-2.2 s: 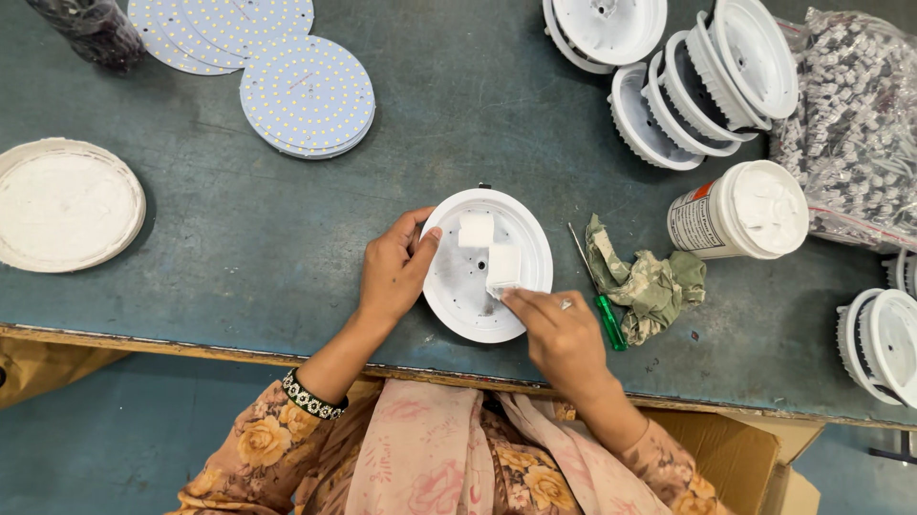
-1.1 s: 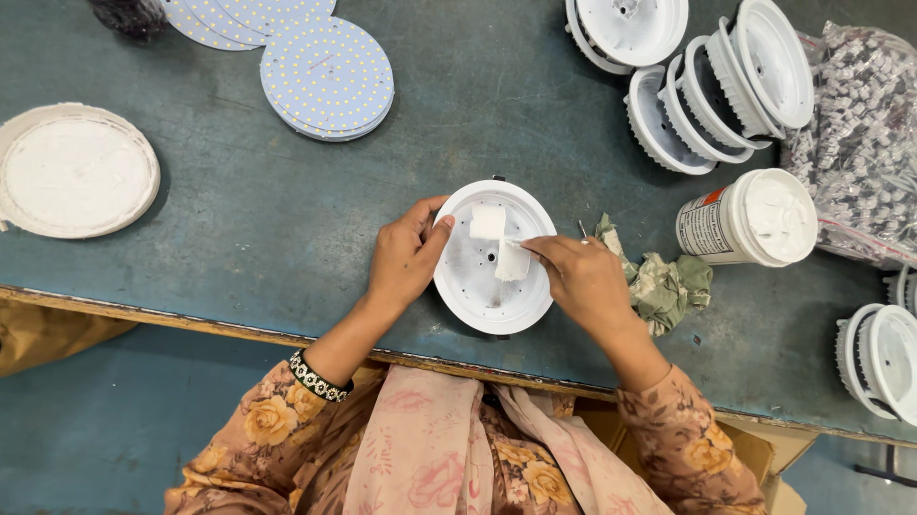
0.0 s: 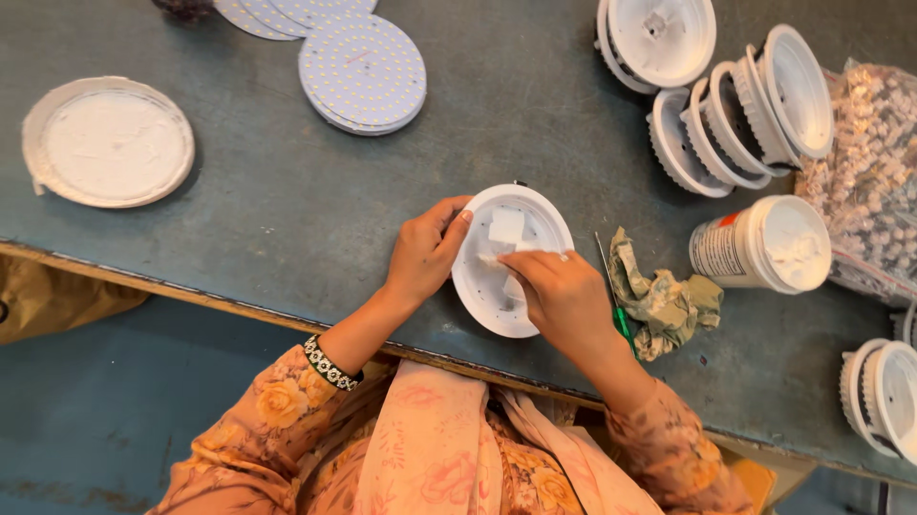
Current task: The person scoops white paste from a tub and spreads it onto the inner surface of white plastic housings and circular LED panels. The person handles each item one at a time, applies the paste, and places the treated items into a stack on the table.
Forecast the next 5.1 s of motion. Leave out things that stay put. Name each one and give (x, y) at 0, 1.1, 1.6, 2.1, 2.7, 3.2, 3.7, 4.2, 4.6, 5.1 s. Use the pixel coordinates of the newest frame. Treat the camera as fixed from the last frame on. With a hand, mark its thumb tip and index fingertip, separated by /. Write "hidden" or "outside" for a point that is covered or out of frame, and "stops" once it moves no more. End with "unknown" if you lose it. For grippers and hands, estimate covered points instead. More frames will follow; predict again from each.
small paste scraper: (491, 259) (497, 234) (473, 256) (528, 305) (525, 237) (531, 279) (573, 280) (599, 279) (607, 279) (549, 287)
circular LED panel: (362, 70) (362, 70) (362, 70) (362, 70) (362, 70) (362, 70) (362, 70) (370, 72) (475, 241) (522, 270)
left hand: (468, 215)/(474, 202) (468, 213)/(474, 202) (465, 212)/(471, 201) (465, 212)/(472, 201) (467, 212)/(475, 201) (469, 210)/(478, 198) (458, 143)/(414, 61) (412, 120)/(379, 5) (391, 223)/(473, 146) (482, 243)/(503, 175)
right hand: (519, 275)/(506, 259) (527, 250)/(504, 237) (505, 274)/(478, 258) (571, 319)/(540, 318) (554, 243)/(532, 234) (553, 289)/(540, 273) (590, 287)/(585, 269) (609, 288)/(603, 272) (621, 287)/(612, 267) (575, 325)/(562, 302)

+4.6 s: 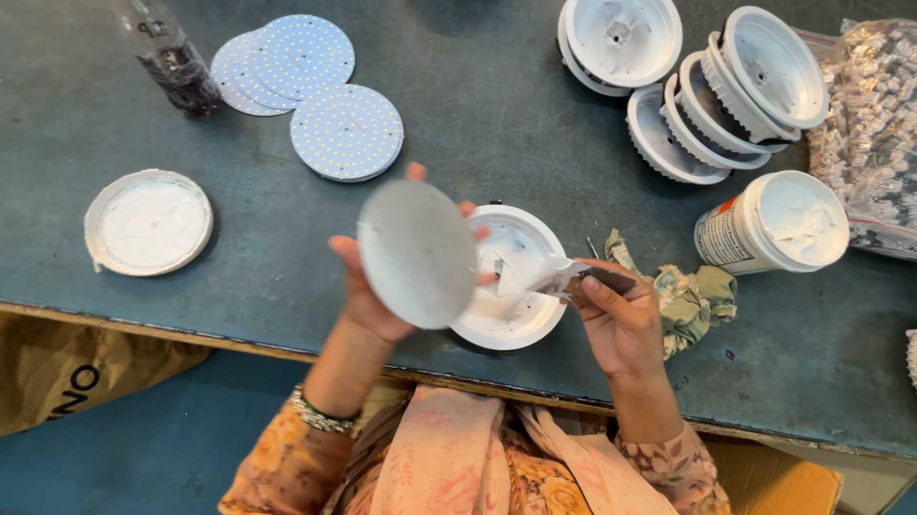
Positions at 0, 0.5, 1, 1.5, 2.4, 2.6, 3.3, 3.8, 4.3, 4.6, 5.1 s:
small paste scraper: (576, 276) (490, 287) (502, 293) (509, 291) (500, 339) (533, 302) (510, 294) (511, 273) (520, 280) (522, 321) (514, 311)
circular LED panel: (417, 255) (463, 275) (484, 284) (477, 283) (457, 273) (474, 281) (499, 297) (484, 299) (485, 303) (477, 301) (483, 311)
left hand: (331, 248)/(416, 173) (410, 254)/(450, 194) (435, 249)/(483, 203) (419, 236)/(486, 202) (395, 231)/(447, 199) (422, 242)/(479, 209) (458, 251)/(508, 227) (440, 240)/(512, 230) (435, 246)/(508, 232) (427, 243)/(498, 227) (440, 257)/(509, 241)
right hand: (591, 282)/(580, 264) (526, 321)/(499, 299) (541, 315)/(525, 299) (552, 310)/(530, 297) (537, 360)/(520, 344) (566, 321)/(548, 299) (544, 325)/(524, 304) (551, 296)/(522, 286) (553, 309)/(536, 287) (559, 351)/(531, 329) (547, 323)/(531, 308)

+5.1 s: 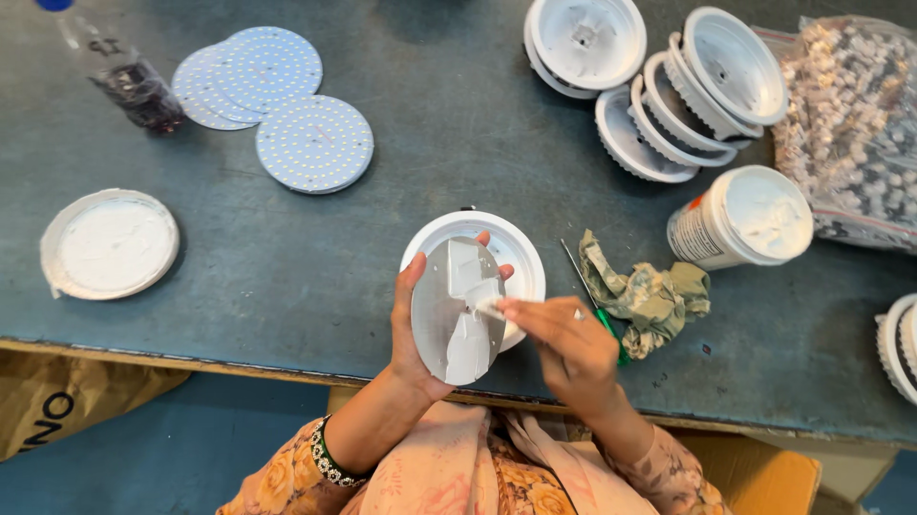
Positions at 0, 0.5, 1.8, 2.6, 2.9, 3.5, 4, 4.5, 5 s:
small paste scraper: (491, 308) (491, 305) (446, 345) (464, 255) (453, 279) (475, 344) (466, 330) (481, 343) (483, 358)
circular LED panel: (458, 309) (458, 302) (445, 299) (454, 302) (449, 289) (442, 286) (457, 291) (456, 286) (466, 288)
left hand: (413, 256)/(484, 238) (412, 253)/(471, 234) (397, 257)/(444, 209) (423, 274)/(459, 203) (412, 244)/(441, 197) (391, 235)/(438, 208) (404, 245)/(450, 206) (395, 242)/(450, 201) (399, 248)/(448, 209)
right hand: (525, 318)/(507, 304) (521, 325)/(504, 311) (474, 369)/(451, 351) (504, 275)/(484, 257) (489, 298)/(471, 276) (500, 358)/(491, 347) (505, 348)/(485, 333) (525, 358)/(499, 346) (530, 372)/(505, 361)

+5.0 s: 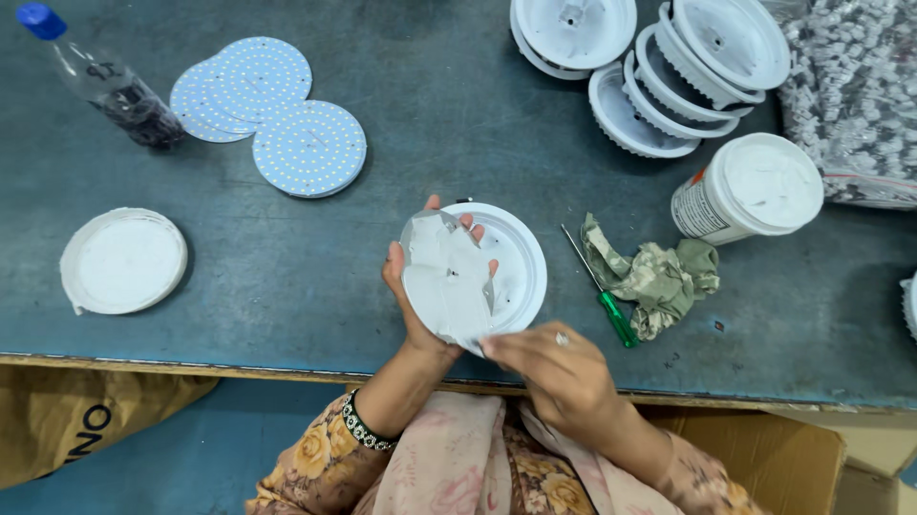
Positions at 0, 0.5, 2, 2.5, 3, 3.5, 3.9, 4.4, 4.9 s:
small paste scraper: (474, 345) (596, 298) (580, 293) (578, 314) (579, 298) (818, 180) (756, 178) (790, 169) (807, 176)
round white plastic housing: (477, 273) (477, 273) outside outside outside stops
circular LED panel: (449, 276) (471, 268) outside outside outside stops
round white plastic housing: (576, 17) (576, 17) (576, 17) (576, 17) (561, 9) (480, 186) (461, 255) stops
left hand: (386, 244)/(434, 202) (524, 305)/(516, 226) outside outside (541, 48)/(545, 45) (442, 248)/(449, 240) (440, 331)/(443, 286) (402, 290)/(400, 261) (392, 280)/(386, 260)
right hand: (522, 355)/(494, 346) (600, 308)/(601, 290) (601, 289)/(587, 274) (601, 304)/(586, 289) (605, 294)/(592, 283) (839, 192)/(825, 177) (784, 194)/(763, 176) (797, 173)/(796, 157) (825, 179)/(828, 163)

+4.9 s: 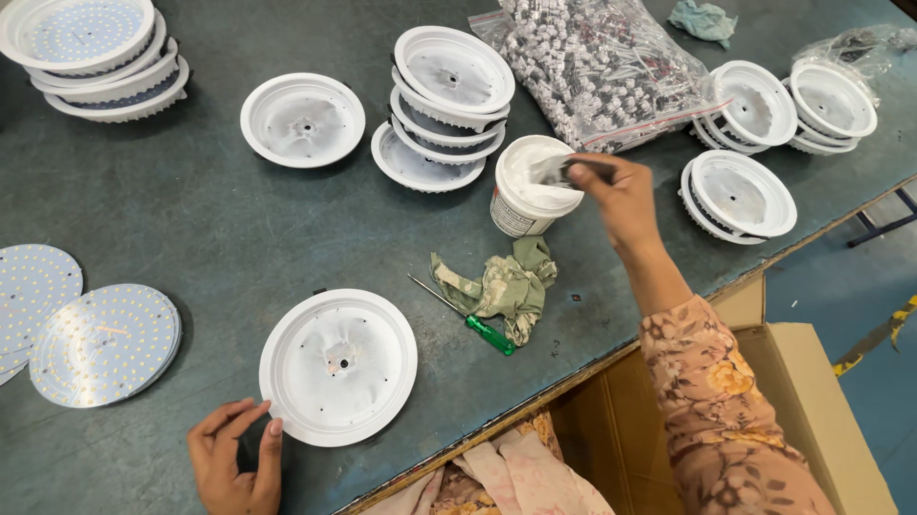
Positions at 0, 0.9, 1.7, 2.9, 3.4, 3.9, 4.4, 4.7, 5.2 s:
small paste scraper: (562, 172) (338, 349) (389, 363) (329, 350) (322, 359) (337, 417) (419, 366) (365, 333) (393, 365)
round white plastic housing: (338, 366) (355, 366) (357, 369) (348, 373) (349, 377) (349, 378) (358, 370) stops
left hand: (279, 424)/(262, 410) (297, 363)/(299, 342) (296, 370)/(295, 346) (284, 374)/(292, 347) (282, 375)/(290, 349) (279, 377)/(290, 354) (285, 370)/(296, 345) stops
right hand: (573, 170)/(569, 157) (359, 355)/(337, 341) (413, 385)/(392, 368) (359, 343)/(337, 344) (336, 356)/(323, 348) (379, 418)/(339, 430) (455, 354)/(417, 373) (392, 327)/(368, 329) (427, 363)/(394, 370)

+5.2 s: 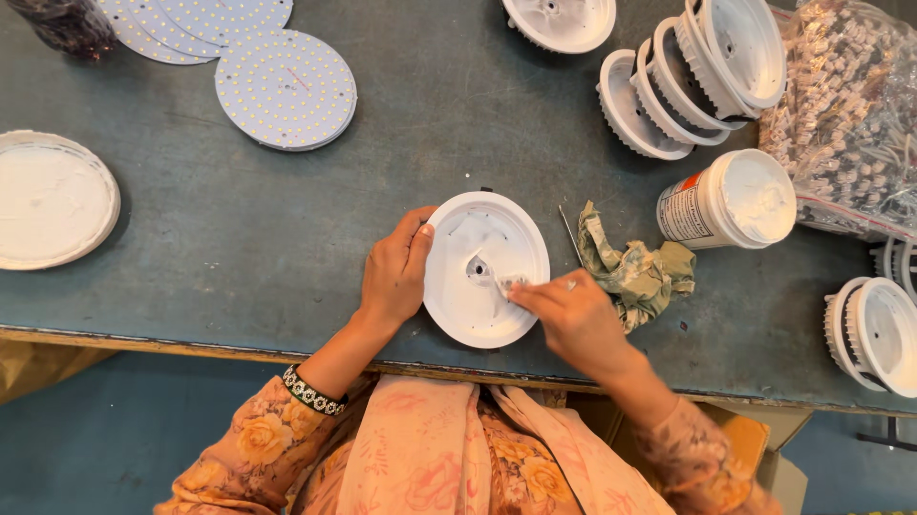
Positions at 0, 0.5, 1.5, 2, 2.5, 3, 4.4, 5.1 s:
small paste scraper: (512, 288) (498, 260) (458, 259) (494, 292) (528, 291) (533, 255) (553, 292) (519, 341)
round white plastic housing: (484, 269) (487, 268) (485, 269) (488, 269) (486, 260) (478, 263) (508, 266) (508, 266)
circular LED panel: (285, 89) (285, 89) (285, 89) (285, 89) (285, 89) (285, 89) (475, 285) (462, 266)
left hand: (425, 228)/(437, 214) (429, 231)/(441, 217) (428, 229)/(438, 214) (431, 229)/(441, 216) (425, 226)/(431, 212) (424, 254)/(406, 237) (422, 264)/(484, 206) (415, 237)/(462, 202)
right hand: (541, 306)/(511, 292) (526, 272)/(506, 259) (481, 266)/(468, 257) (530, 304)/(506, 292) (555, 305)/(535, 283) (547, 265)/(539, 246) (591, 323)/(581, 300) (547, 366)/(537, 351)

